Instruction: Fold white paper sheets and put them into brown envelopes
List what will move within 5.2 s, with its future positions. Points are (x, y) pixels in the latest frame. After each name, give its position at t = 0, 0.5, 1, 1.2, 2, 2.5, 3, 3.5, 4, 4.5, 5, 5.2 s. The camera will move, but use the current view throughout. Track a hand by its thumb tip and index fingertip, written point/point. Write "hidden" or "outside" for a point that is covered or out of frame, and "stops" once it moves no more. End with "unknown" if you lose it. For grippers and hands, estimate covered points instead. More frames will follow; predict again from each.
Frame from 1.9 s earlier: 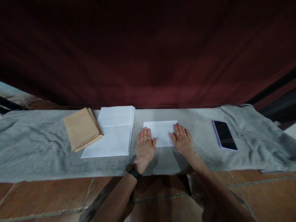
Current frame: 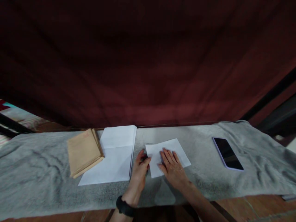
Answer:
folded white paper sheet: (167, 157) (180, 139) (166, 155) (166, 156) stops
left hand: (151, 158)/(146, 151) (151, 152)/(152, 148) (152, 160)/(148, 145) (149, 159)/(147, 145) (162, 164)/(165, 151) (157, 162)/(151, 150) (159, 159)/(157, 148) (160, 158)/(160, 148) (156, 158)/(152, 147) (163, 167)/(164, 154) (160, 169)/(154, 156) (158, 166)/(151, 154)
right hand: (160, 165)/(160, 153) (188, 147)/(177, 141) (185, 154)/(185, 149) (185, 157)/(183, 150) (164, 155)/(162, 148) (173, 158)/(177, 147) (175, 154)/(176, 147) (166, 156)/(165, 146) (174, 156)/(176, 145) (167, 166)/(165, 153) (174, 166)/(176, 152) (175, 166)/(177, 152)

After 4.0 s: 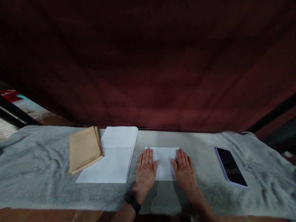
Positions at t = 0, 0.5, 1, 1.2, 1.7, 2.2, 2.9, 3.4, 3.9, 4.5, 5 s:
left hand: (155, 162)/(152, 150) (161, 173)/(164, 159) (158, 174)/(154, 160) (156, 171)/(151, 158) (148, 161)/(144, 153) (149, 155)/(156, 154) (150, 167)/(147, 150) (148, 167)/(151, 154) (169, 183)/(171, 169) (169, 186)/(169, 171) (167, 204)/(171, 182)
right hand: (174, 163)/(177, 151) (166, 172)/(164, 158) (173, 173)/(176, 159) (174, 173)/(177, 159) (174, 173)/(177, 159) (174, 171)/(168, 154) (183, 166)/(183, 159) (185, 169)/(181, 160) (183, 166)/(181, 159) (164, 164)/(162, 156) (164, 161)/(163, 152)

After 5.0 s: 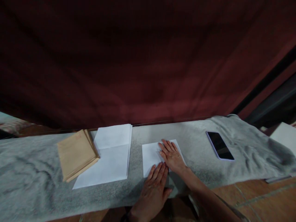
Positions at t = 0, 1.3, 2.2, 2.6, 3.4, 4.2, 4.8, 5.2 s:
left hand: (169, 189)/(170, 169) (165, 157)/(164, 148) (162, 156)/(161, 146) (154, 159)/(152, 147) (159, 160)/(160, 148) (162, 161)/(162, 149) (154, 162)/(149, 150) (154, 163)/(148, 151)
right hand: (161, 152)/(159, 145) (169, 179)/(162, 166) (165, 155)/(163, 146) (167, 154)/(167, 145) (166, 155)/(167, 145) (167, 156)/(166, 145) (163, 161)/(162, 150) (168, 157)/(168, 146)

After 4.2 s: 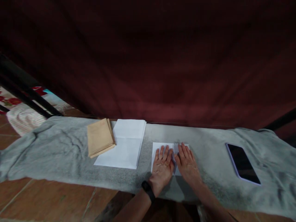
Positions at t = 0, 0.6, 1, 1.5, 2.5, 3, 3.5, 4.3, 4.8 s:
left hand: (170, 161)/(172, 150) (163, 160)/(159, 148) (163, 161)/(158, 148) (165, 163)/(159, 149) (174, 160)/(174, 150) (174, 159)/(175, 149) (176, 164)/(176, 152) (169, 164)/(164, 151) (170, 165)/(172, 154)
right hand: (177, 158)/(177, 147) (172, 162)/(173, 151) (177, 160)/(178, 148) (178, 165)/(178, 151) (171, 183)/(170, 168) (179, 189)/(171, 180) (180, 163)/(178, 152) (188, 166)/(190, 152) (177, 161)/(176, 149)

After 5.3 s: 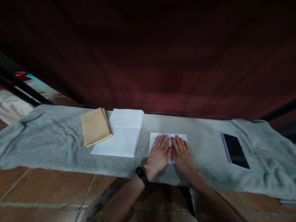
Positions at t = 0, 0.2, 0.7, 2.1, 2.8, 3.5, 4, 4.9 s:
left hand: (169, 149)/(170, 139) (172, 148)/(169, 138) (167, 147)/(162, 136) (168, 150)/(163, 137) (168, 150)/(164, 137) (162, 148)/(164, 137) (163, 148)/(164, 137) (169, 144)/(169, 136)
right hand: (173, 149)/(172, 139) (175, 149)/(173, 139) (179, 147)/(184, 137) (174, 149)/(176, 139) (181, 147)/(186, 136) (168, 157)/(167, 145) (171, 169)/(166, 160) (170, 165)/(165, 164)

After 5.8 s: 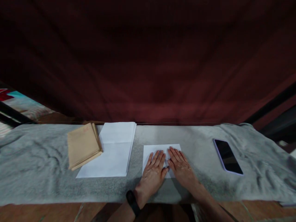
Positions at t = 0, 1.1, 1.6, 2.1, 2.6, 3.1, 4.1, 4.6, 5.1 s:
left hand: (168, 169)/(167, 156) (165, 186)/(170, 176) (164, 177)/(162, 160) (163, 171)/(168, 161) (177, 167)/(181, 166) (177, 165)/(180, 167) outside (167, 171)/(169, 169) (162, 168)/(157, 154)
right hand: (171, 162)/(168, 152) (166, 163)/(163, 153) (166, 164)/(163, 153) (167, 164)/(163, 153) (165, 167)/(163, 153) (166, 168)/(163, 153) (166, 163)/(163, 153) (167, 164)/(164, 153) (171, 162)/(171, 150)

